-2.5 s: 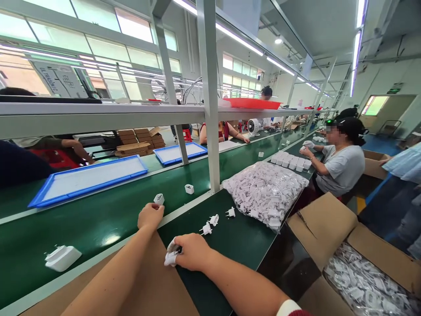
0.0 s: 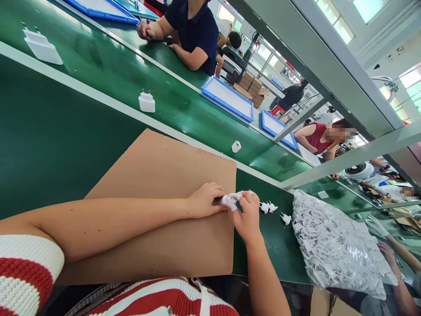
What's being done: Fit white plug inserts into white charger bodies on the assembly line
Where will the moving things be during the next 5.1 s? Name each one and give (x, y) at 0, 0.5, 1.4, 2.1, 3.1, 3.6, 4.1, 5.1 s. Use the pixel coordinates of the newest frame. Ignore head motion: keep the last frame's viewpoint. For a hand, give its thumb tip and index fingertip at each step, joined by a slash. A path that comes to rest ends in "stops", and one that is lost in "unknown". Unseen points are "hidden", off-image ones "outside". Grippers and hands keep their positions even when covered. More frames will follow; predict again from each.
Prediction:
white charger body: (225, 201) (231, 204) (254, 153) (254, 153) (254, 153) (254, 153) (254, 153) hidden
white charger body: (236, 147) (236, 147) (196, 127) (207, 132) (218, 198) (219, 198) (219, 198) hidden
white two-pin plug insert: (229, 200) (236, 205) (260, 150) (260, 150) (260, 150) (260, 150) (260, 150) hidden
white two-pin plug insert: (264, 207) (264, 207) (260, 198) (251, 199) (227, 197) (226, 198) (225, 195) hidden
left hand: (228, 208)/(225, 205) (229, 208)/(226, 205) (221, 139)/(221, 126) (216, 137)/(212, 136) (223, 204)/(221, 201) stops
right hand: (236, 204)/(230, 200) (231, 203)/(230, 200) (258, 200)/(253, 194) (249, 193)/(245, 189) (230, 202)/(221, 196) (228, 198)/(223, 193) (229, 200)/(221, 198) (249, 181)/(248, 178)

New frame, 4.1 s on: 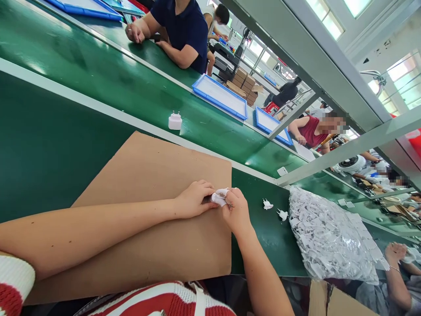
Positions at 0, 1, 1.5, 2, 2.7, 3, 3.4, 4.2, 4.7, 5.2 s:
white charger body: (216, 197) hidden hidden (197, 116) stops
white charger body: hidden (327, 186) (327, 186) (327, 186) (327, 186) (327, 186) (327, 186) (272, 155) (240, 198) (223, 194)
white two-pin plug insert: (219, 197) hidden hidden hidden hidden hidden hidden (193, 110) stops
white two-pin plug insert: (267, 205) (267, 205) (261, 197) (254, 187) (236, 191) (235, 194) (237, 196) (263, 192) (249, 190) (231, 193)
right hand: (226, 200)/(217, 198) (245, 180)/(244, 177) (255, 200)/(266, 190) (247, 191)/(248, 179) (224, 192)/(224, 187) (223, 196)/(223, 189) (223, 196)/(224, 191) (246, 185)/(244, 181) (236, 188)/(238, 181) (230, 198)/(226, 193)

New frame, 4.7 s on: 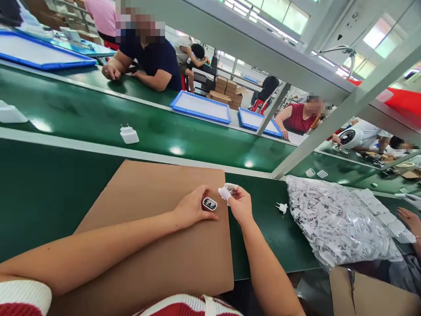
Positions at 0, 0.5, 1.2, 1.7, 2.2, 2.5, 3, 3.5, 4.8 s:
white charger body: (210, 204) (201, 202) (220, 206) (243, 193) (296, 163) stops
white two-pin plug insert: (224, 192) (203, 199) (218, 203) (210, 170) (205, 146) stops
white two-pin plug insert: (282, 207) (282, 207) (282, 207) (280, 204) (245, 190) (230, 193) (228, 191) (242, 192) (234, 202)
left hand: (218, 217)/(211, 195) (214, 211)/(211, 207) (214, 210)/(213, 205) unknown
right hand: (221, 193)/(224, 185) (217, 203)/(212, 200) (217, 204)/(217, 189) (261, 203)/(267, 194) (240, 191)/(241, 184) (225, 191)/(228, 182) (220, 193)/(223, 187) (236, 186)/(230, 188) (233, 201)/(226, 199)

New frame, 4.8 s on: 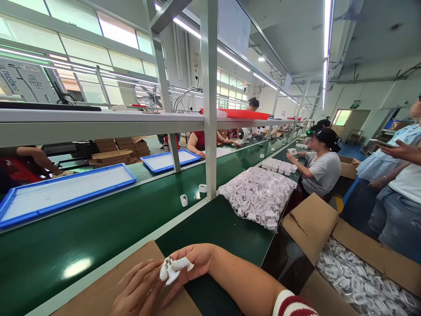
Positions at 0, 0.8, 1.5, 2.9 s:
white charger body: (184, 200) (184, 200) (153, 217) outside
white two-pin plug insert: (170, 270) (182, 236) (156, 301) (133, 305)
left hand: (156, 282)/(165, 268) (163, 267)/(159, 255) (165, 213)/(157, 213) (160, 301)/(156, 301)
right hand: (168, 271)/(162, 275) (182, 230)/(180, 230) (157, 309)/(159, 299) (162, 287)/(150, 297)

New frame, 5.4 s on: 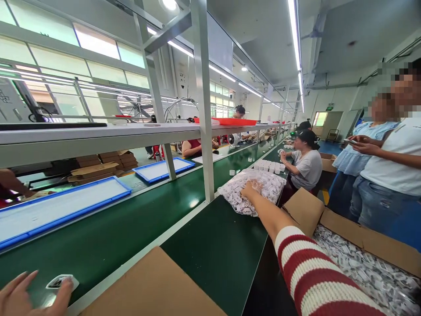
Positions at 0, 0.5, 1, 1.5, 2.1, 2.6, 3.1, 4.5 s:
white charger body: (62, 283) (55, 287) (46, 292) (108, 261) (147, 269) (147, 275) (150, 302) (143, 309)
white two-pin plug insert: hidden hidden (199, 204) (199, 204) (176, 215) (179, 257) (171, 263) (151, 297)
bunch of white plug inserts: hidden (245, 203) (232, 223) stops

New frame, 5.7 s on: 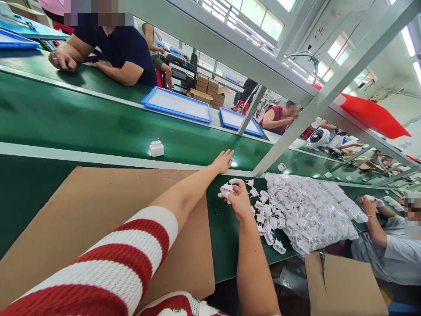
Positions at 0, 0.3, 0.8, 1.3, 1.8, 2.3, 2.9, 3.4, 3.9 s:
white charger body: (228, 160) (225, 159) (173, 213) (161, 215) (164, 206) (160, 208) stops
white two-pin plug insert: (226, 190) (223, 186) (207, 195) (195, 199) (192, 198) (186, 202) stops
left hand: (229, 166)/(232, 155) (227, 166)/(227, 160) (191, 222)/(194, 199) (187, 218)/(191, 208) (189, 213)/(189, 204) (189, 211)/(186, 209) (188, 212)/(183, 211) stops
right hand: (223, 192)/(229, 185) (224, 187)/(223, 182) (203, 194)/(206, 187) (195, 201)/(193, 194) (195, 201)/(191, 194) (195, 207)/(184, 205) (197, 204)/(187, 209) (198, 203)/(189, 209) (196, 204)/(186, 206)

